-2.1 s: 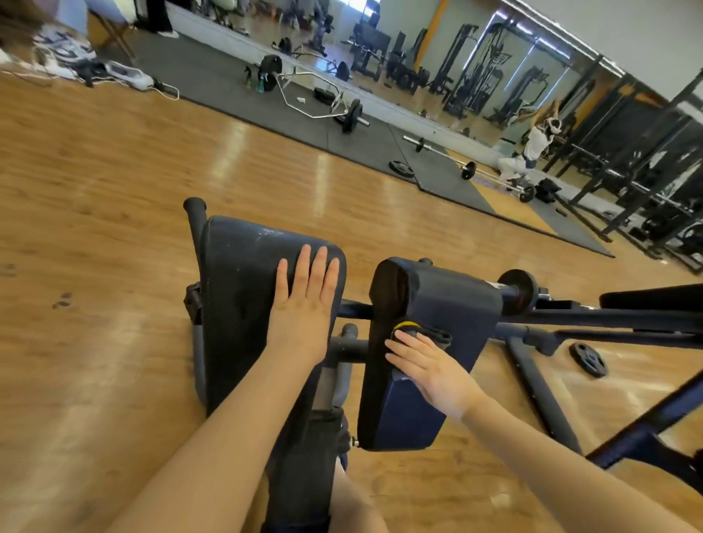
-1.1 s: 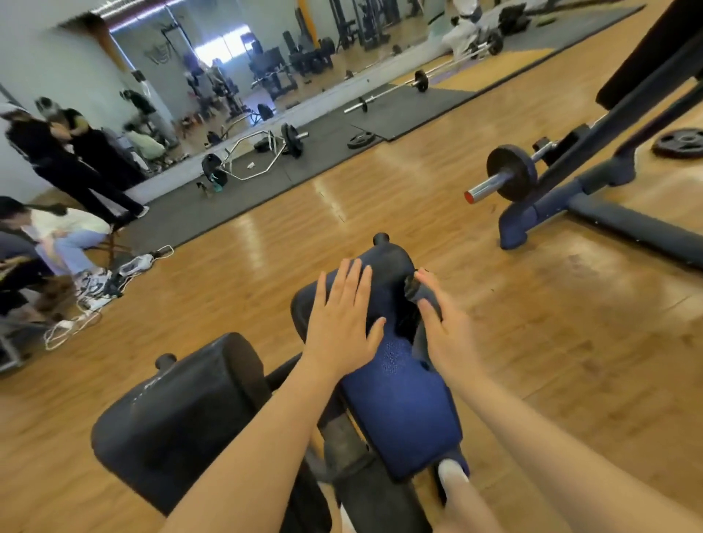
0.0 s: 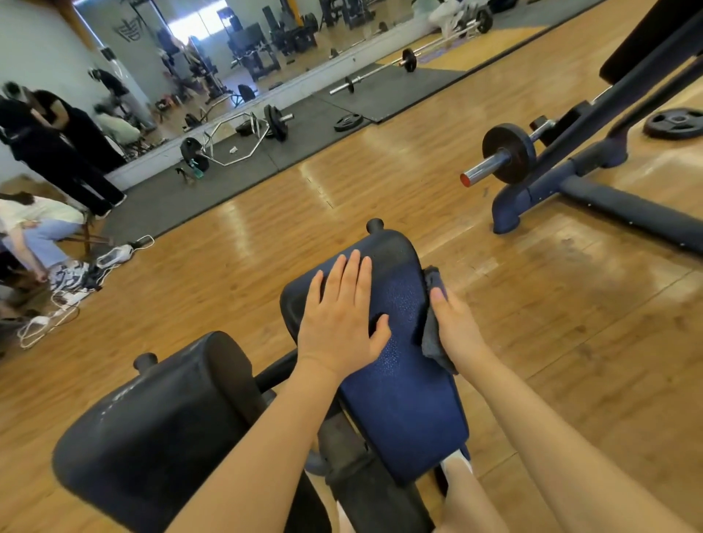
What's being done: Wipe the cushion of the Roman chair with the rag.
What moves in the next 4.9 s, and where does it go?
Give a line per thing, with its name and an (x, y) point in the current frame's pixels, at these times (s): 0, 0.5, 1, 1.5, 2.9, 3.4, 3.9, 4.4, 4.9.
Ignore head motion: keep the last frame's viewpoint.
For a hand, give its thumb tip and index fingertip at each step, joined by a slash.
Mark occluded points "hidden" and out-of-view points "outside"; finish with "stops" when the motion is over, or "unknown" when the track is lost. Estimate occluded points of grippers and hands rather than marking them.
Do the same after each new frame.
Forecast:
gray and yellow rag: (435, 322) (429, 260) (454, 301) (442, 346) (462, 424) (402, 484) (370, 431) (328, 363) (268, 322)
left hand: (379, 313)/(356, 263) (379, 315)/(354, 265) (379, 314)/(354, 263) (378, 314)/(352, 264) (378, 312)/(354, 260) (378, 314)/(354, 260) (369, 316)/(358, 261) (191, 437)/(165, 398) (189, 440)/(163, 397)
right hand: (432, 285)/(414, 285) (436, 228)/(418, 226) (452, 261)/(430, 274) (430, 317)/(412, 330) (472, 405)/(466, 412) (436, 480)/(440, 498) unknown

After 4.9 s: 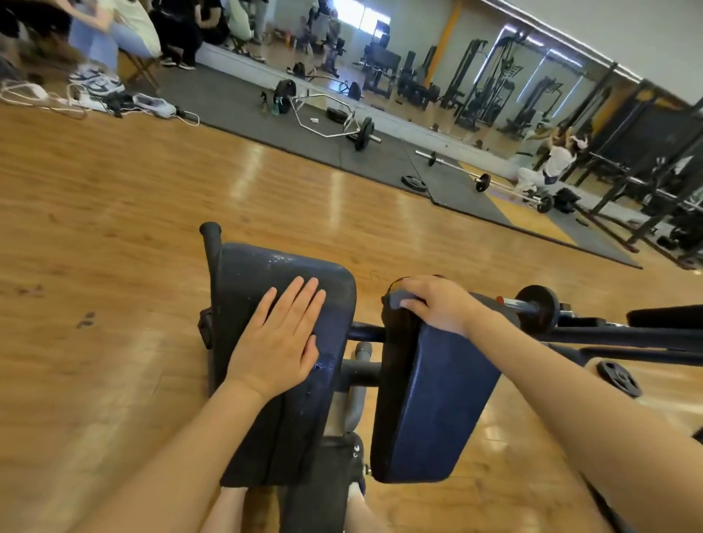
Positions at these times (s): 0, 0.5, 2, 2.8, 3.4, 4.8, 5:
gray and yellow rag: (402, 297) (419, 319) (240, 242) (274, 253) (249, 258) (259, 269) (285, 295)
left hand: (310, 331)/(313, 286) (308, 334)/(313, 288) (275, 327)/(269, 274) (275, 322)/(273, 273) (264, 315)/(223, 271) (263, 322)/(222, 265) (253, 340)/(221, 255)
right hand: (401, 301)/(401, 300) (402, 346)/(397, 332) (244, 239)/(237, 252) (280, 256)/(264, 256) (252, 258)/(228, 239) (234, 273)/(217, 241) (277, 354)/(253, 310)

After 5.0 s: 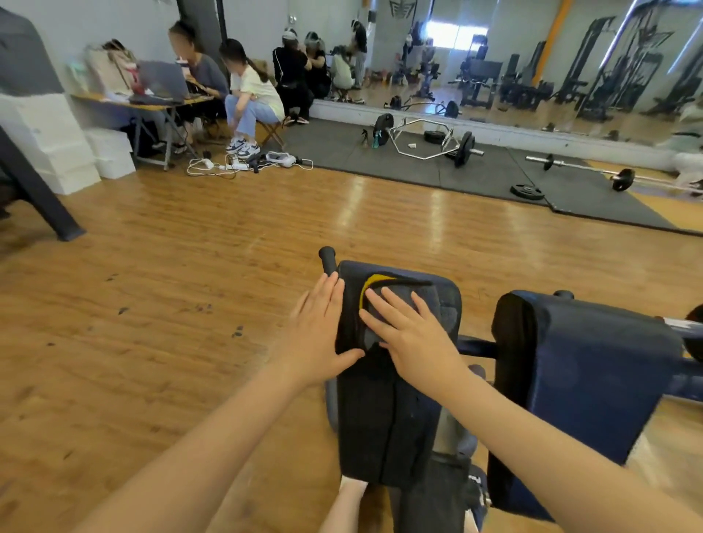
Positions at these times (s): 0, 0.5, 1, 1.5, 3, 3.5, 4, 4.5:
gray and yellow rag: (393, 303) (397, 316) (417, 308) (428, 361) (392, 342) (395, 355) (389, 360) (427, 389)
left hand: (367, 341)/(341, 269) (351, 358)/(349, 266) (349, 359)/(348, 267) (348, 358)/(345, 268) (345, 362)/(345, 270) (344, 364)/(343, 270) (332, 368)/(349, 270) (351, 378)/(345, 273)
right hand: (388, 357)/(366, 316) (393, 358)/(371, 308) (415, 329)/(392, 288) (434, 409)/(401, 360) (382, 372)/(350, 350) (389, 410)/(354, 362) (370, 407)/(349, 359) (448, 441)/(400, 397)

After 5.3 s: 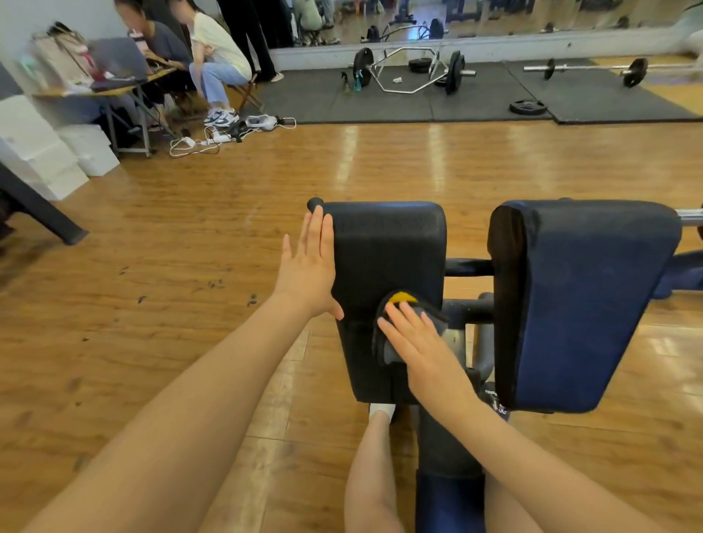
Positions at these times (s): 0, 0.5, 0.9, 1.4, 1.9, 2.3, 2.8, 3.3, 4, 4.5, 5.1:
gray and yellow rag: (406, 322) (413, 379) (396, 344) (383, 326) (380, 337) (404, 369) (470, 309) (453, 327) (464, 257) (453, 294) (445, 304)
left hand: (345, 313)/(320, 211) (345, 312)/(320, 212) (345, 311)/(321, 212) (347, 312)/(322, 213) (347, 308)/(322, 214) (348, 310)/(324, 216) (381, 267)/(351, 201) (410, 252)/(393, 211) stops
right hand: (419, 371)/(385, 313) (426, 436)/(383, 391) (405, 397)/(365, 353) (384, 368)/(351, 326) (387, 374)/(350, 346) (434, 406)/(391, 392) (479, 289)/(481, 265) (453, 313)/(447, 297) (471, 228)/(458, 229) (450, 270)/(441, 272) (445, 281)/(429, 285)

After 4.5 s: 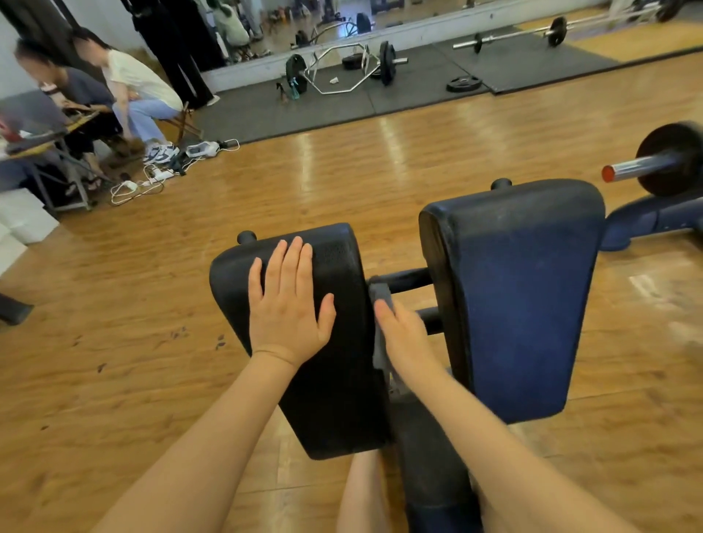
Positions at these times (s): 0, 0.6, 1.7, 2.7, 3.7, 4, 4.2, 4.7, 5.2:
gray and yellow rag: (381, 326) (380, 334) (378, 352) (365, 319) (218, 274) (231, 297) (257, 363) (288, 420) (223, 279)
left hand: (325, 290)/(300, 246) (323, 290)/(298, 246) (323, 289)/(297, 245) (304, 297)/(284, 254) (236, 260)/(234, 247) (233, 294)/(205, 279) (257, 353)/(239, 336) (290, 413)/(282, 397) (216, 277)/(240, 269)
right hand: (374, 299)/(363, 305) (376, 308)/(359, 317) (368, 342)/(366, 331) (358, 307)/(350, 305) (286, 235)/(294, 224) (267, 245)/(287, 232) (266, 246)/(284, 234) (279, 245)/(289, 234) (282, 243)/(293, 236)

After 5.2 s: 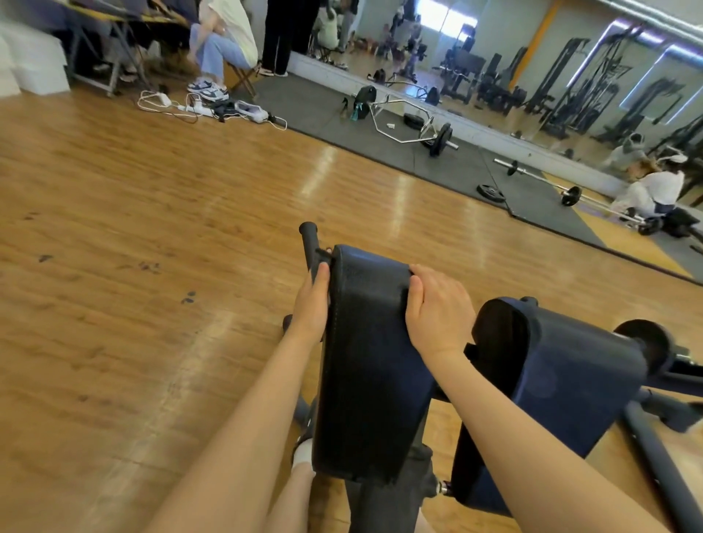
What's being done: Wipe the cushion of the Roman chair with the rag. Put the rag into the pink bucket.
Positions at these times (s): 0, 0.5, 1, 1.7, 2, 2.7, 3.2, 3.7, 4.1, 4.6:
gray and yellow rag: (322, 267) (333, 269) (376, 294) (373, 300) (385, 309) outside outside hidden hidden hidden
left hand: (324, 264)/(336, 266) (334, 257)/(335, 250) (432, 337)/(422, 307) (347, 331)/(337, 265) (351, 338)/(337, 278) outside/(513, 531) outside outside outside outside
right hand: (419, 274)/(412, 269) (421, 274)/(412, 268) (460, 269)/(438, 262) (356, 337)/(377, 280) (392, 347)/(389, 299) outside outside unknown

